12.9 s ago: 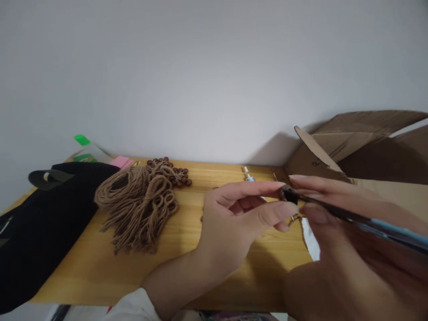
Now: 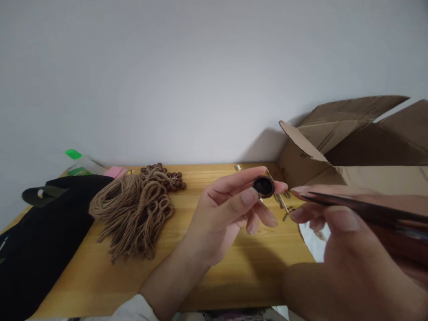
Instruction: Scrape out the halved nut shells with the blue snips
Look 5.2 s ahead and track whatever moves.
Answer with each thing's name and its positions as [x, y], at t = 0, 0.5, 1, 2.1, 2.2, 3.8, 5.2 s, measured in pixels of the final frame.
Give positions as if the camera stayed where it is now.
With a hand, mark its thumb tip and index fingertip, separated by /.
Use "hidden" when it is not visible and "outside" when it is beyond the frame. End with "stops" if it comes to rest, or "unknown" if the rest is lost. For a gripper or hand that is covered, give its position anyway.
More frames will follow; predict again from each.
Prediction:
dark brown halved nut shell: [263, 186] [328, 172] [420, 163] outside outside hidden hidden
left hand: [260, 187]/[266, 170] [348, 180]/[337, 166] outside/[425, 160] outside outside [355, 156]/[352, 162] [375, 221]/[355, 219]

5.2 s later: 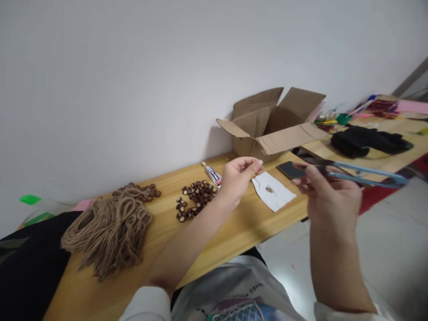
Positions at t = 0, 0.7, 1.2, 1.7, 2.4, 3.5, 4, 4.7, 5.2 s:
blue thread snips: [351, 173] [364, 237] [293, 212] [247, 199] [245, 199] [245, 198] [246, 198] [245, 196] [228, 142]
dark brown halved nut shell: hidden hidden hidden hidden hidden hidden hidden [189, 205] [185, 159]
left hand: [264, 159]/[263, 164] [274, 180]/[271, 173] [220, 206]/[220, 192] [180, 213]/[182, 204] [199, 198]/[203, 198] [192, 210]/[193, 208] [187, 212]/[190, 214] [190, 206]/[193, 205] [191, 162]/[185, 155]
right hand: [310, 165]/[307, 169] [327, 223]/[321, 225] [267, 213]/[269, 214] [229, 203]/[233, 201] [227, 202]/[231, 201] [227, 201]/[230, 200] [227, 202]/[230, 200] [228, 199]/[230, 199] [199, 155]/[202, 154]

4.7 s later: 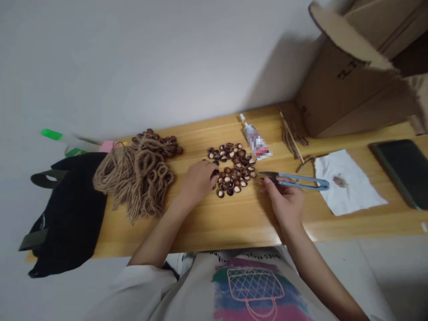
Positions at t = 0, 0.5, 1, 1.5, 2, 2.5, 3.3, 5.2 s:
dark brown halved nut shell: [215, 173] [240, 135] hidden hidden hidden hidden hidden hidden
left hand: [216, 175]/[219, 174] [253, 142]/[244, 123] unknown
right hand: [267, 178]/[268, 175] [292, 128]/[296, 121] unknown

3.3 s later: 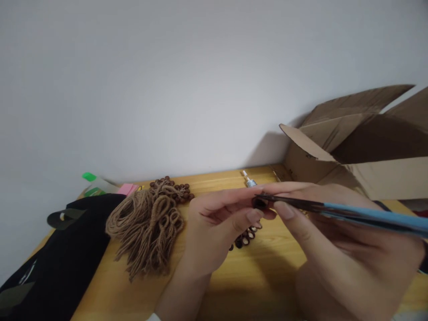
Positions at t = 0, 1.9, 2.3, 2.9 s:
blue thread snips: [348, 213] hidden hidden [338, 211]
dark brown halved nut shell: [260, 202] [264, 207] [264, 207] [268, 209]
left hand: [266, 211]/[263, 191] [282, 226]/[266, 194] [279, 220]/[268, 193] [279, 216]/[276, 198]

